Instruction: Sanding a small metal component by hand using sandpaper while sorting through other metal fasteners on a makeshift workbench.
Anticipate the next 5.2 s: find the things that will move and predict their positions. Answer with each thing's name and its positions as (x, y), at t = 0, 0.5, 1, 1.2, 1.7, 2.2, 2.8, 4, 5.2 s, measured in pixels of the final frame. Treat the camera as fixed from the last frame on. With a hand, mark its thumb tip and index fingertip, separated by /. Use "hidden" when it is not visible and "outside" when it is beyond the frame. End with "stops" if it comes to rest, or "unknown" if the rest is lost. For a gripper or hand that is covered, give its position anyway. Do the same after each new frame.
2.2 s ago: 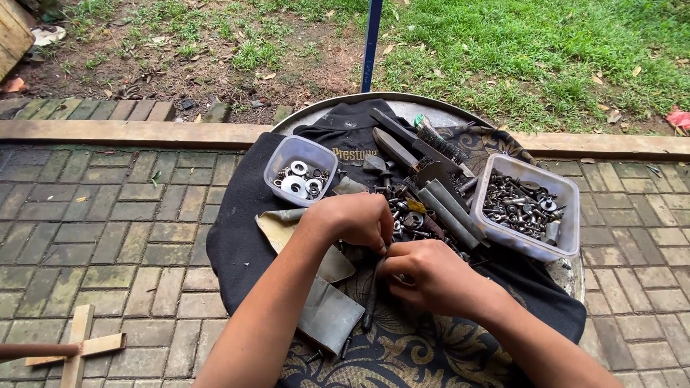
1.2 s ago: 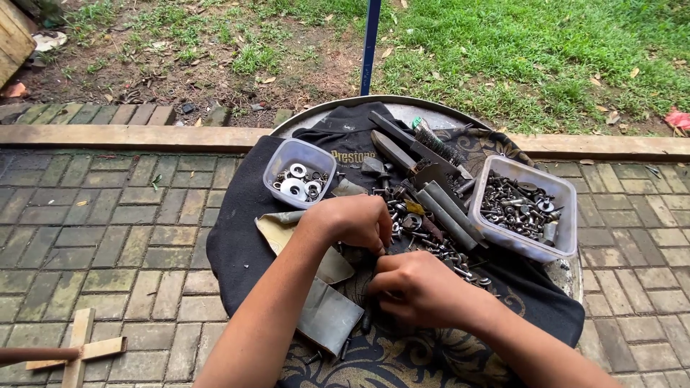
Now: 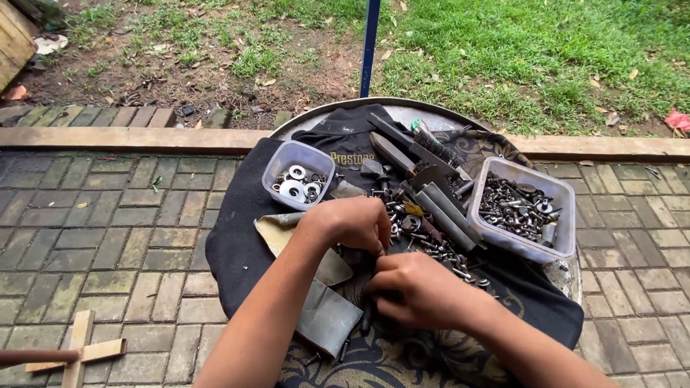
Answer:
right hand: (376, 300)/(367, 295) (385, 286)/(378, 277) (376, 305)/(375, 298) (381, 290)/(389, 288) (378, 293)/(390, 290) (373, 299)/(383, 297) (376, 306)/(377, 302) (389, 281)/(391, 278) (387, 290)/(386, 294)

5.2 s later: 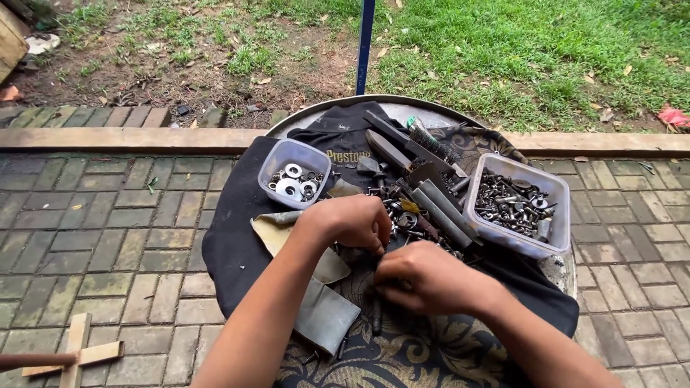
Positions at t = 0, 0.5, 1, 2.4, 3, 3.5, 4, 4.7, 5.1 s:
right hand: (384, 287)/(383, 291) (395, 291)/(391, 287) (386, 276)/(376, 272) (385, 282)/(379, 277) (384, 286)/(379, 285) (386, 291)/(381, 294) (390, 281)/(385, 286) (388, 286)/(384, 286) (384, 293)/(381, 295)

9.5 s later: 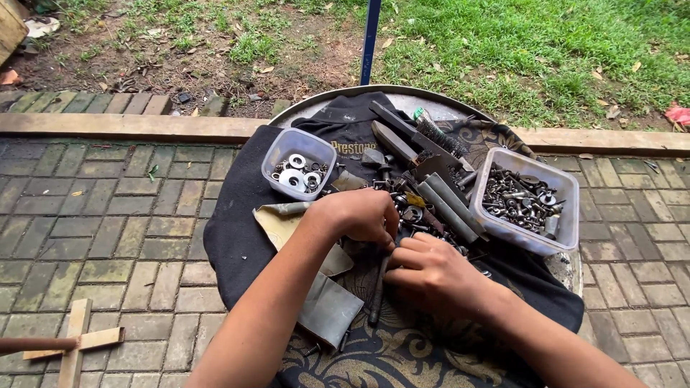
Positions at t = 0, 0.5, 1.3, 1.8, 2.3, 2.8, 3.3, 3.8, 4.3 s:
right hand: (389, 279)/(388, 280) (380, 299)/(381, 299) (377, 297)/(380, 296) (389, 275)/(386, 275) (376, 293)/(387, 297) (389, 273)/(388, 272) (379, 291)/(387, 292) (384, 280)/(378, 275) (385, 281)/(378, 279)

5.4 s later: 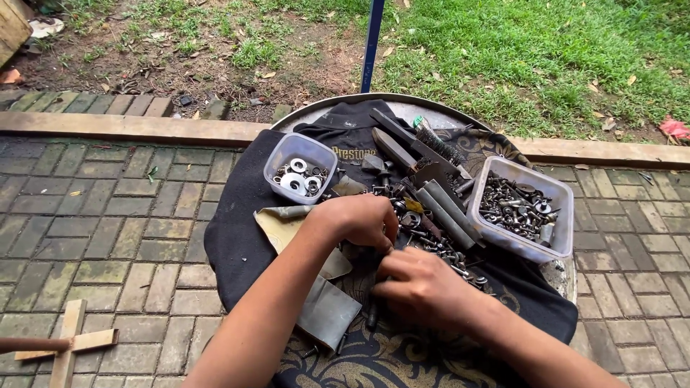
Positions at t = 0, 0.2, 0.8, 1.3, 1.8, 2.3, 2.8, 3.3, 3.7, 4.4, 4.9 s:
right hand: (377, 291)/(375, 290) (382, 285)/(378, 282) (385, 279)/(382, 276) (376, 293)/(376, 293) (388, 279)/(383, 278) (378, 294)/(387, 298) (390, 278)/(396, 280) (383, 292)/(388, 294) (384, 290)/(389, 292) (383, 288)/(386, 288) (388, 281)/(390, 284)

